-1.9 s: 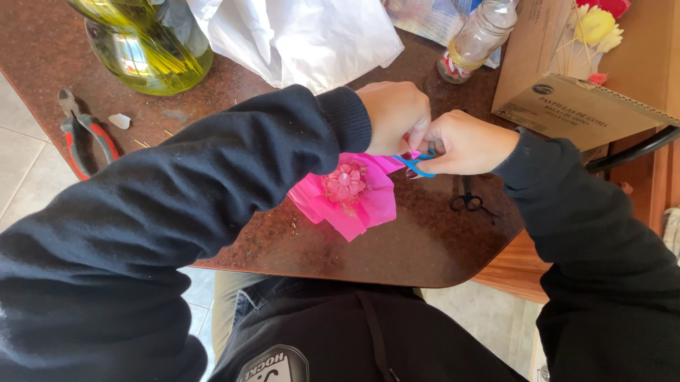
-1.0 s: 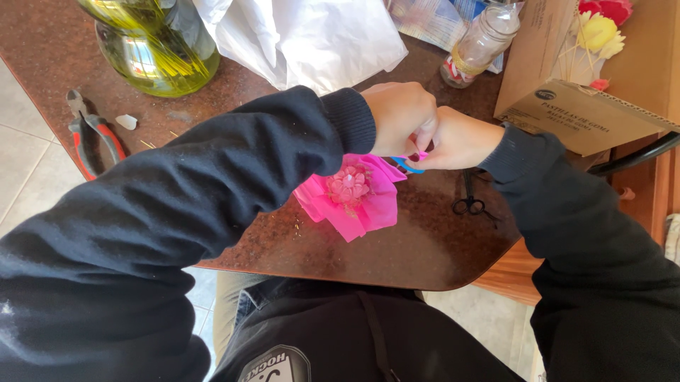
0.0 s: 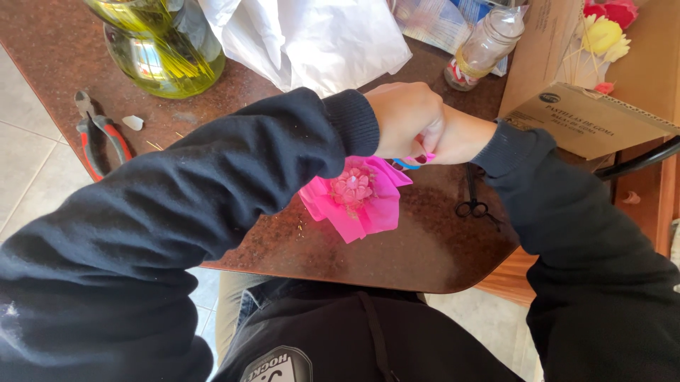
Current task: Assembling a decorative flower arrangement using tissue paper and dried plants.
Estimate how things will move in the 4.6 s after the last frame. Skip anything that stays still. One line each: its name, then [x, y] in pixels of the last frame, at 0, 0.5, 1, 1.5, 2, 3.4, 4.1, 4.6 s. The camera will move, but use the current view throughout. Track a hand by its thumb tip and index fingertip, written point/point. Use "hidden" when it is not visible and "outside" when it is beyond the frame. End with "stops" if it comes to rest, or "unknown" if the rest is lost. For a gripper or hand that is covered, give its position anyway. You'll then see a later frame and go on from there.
blue-handled scissors: [404, 163] [404, 162] [398, 162] [396, 161] [386, 151] [380, 148] stops
narrow strip of pink tissue paper: hidden hidden [424, 159] [428, 160] [395, 151] [386, 141] [372, 160] [361, 155]
left hand: [417, 154]/[425, 150] [417, 153]/[427, 151] [419, 153]/[431, 153] [426, 156]/[433, 153] [382, 135]/[388, 119] [360, 131]/[360, 131] stops
right hand: [407, 159]/[402, 151] [409, 151]/[395, 140] [409, 149]/[395, 142] [405, 146]/[388, 132] [397, 157]/[405, 150] [390, 157]/[399, 151] [386, 155]/[392, 151] [381, 154]/[378, 150]

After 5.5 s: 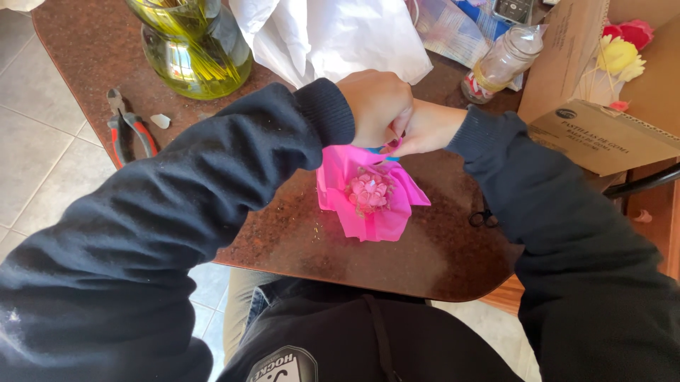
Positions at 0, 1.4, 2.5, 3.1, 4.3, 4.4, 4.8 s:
small flower bouquet wrapped in pink tissue paper: [369, 192] [366, 195] [375, 191] [375, 195] [389, 186] [390, 185] [381, 190]
blue-handled scissors: [380, 153] [399, 133] [427, 181] [453, 174] stops
narrow strip of pink tissue paper: [382, 152] [383, 114] [258, 106] stops
left hand: [383, 136]/[388, 137] [369, 86]/[383, 68] [337, 219]/[324, 136] [352, 212]/[355, 174] [362, 215]/[360, 179] [362, 217]/[361, 180] [369, 225]/[357, 165]
right hand: [383, 157]/[363, 141] [402, 136]/[393, 132] [432, 206]/[436, 182] [384, 215]/[388, 185] [386, 212]/[401, 174] [386, 211]/[402, 172] [376, 212]/[390, 176]

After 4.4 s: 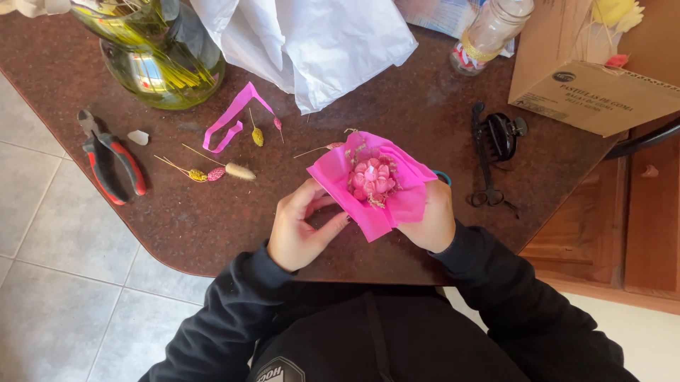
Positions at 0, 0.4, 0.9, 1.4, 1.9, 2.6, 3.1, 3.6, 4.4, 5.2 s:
small flower bouquet wrapped in pink tissue paper: [372, 184] [364, 189] [347, 191] [344, 195] [348, 202] [378, 189] stops
glass jar with gold twine band: [489, 35] [489, 35] [489, 35] [489, 35] [489, 35] [489, 35] [485, 38] [436, 16] [441, 38] [448, 72]
left hand: [348, 217]/[343, 179] [358, 224]/[339, 163] [331, 215]/[327, 154] [329, 199]/[344, 166] [350, 229]/[348, 172] [315, 227]/[310, 158] [329, 110]/[341, 58] [424, 100]/outside [406, 105]/outside [402, 131]/[423, 12]
right hand: [374, 208]/[386, 165] [365, 209]/[375, 171] [369, 230]/[377, 194] [365, 220]/[376, 191] [368, 225]/[379, 169] [412, 198]/[411, 161] [495, 23]/[509, 18] outside [524, 24]/[507, 16] [518, 138]/[438, 100]

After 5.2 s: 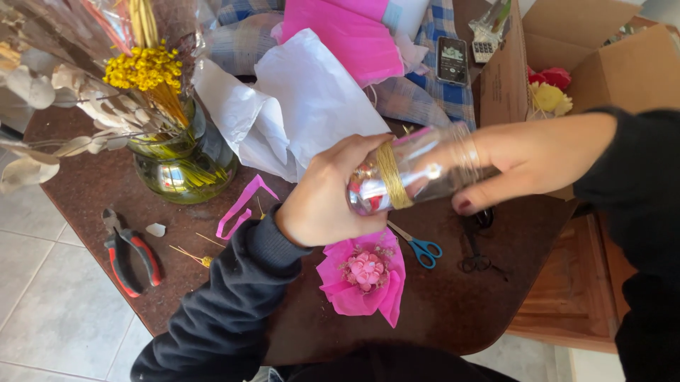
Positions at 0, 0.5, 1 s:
glass jar with gold twine band: [412, 170] [411, 165] [399, 143]
left hand: [382, 215]/[388, 135] [382, 210]/[387, 129] [377, 195]/[382, 129]
right hand: [468, 219]/[407, 191] [462, 212]/[402, 187] [448, 167]/[431, 150]

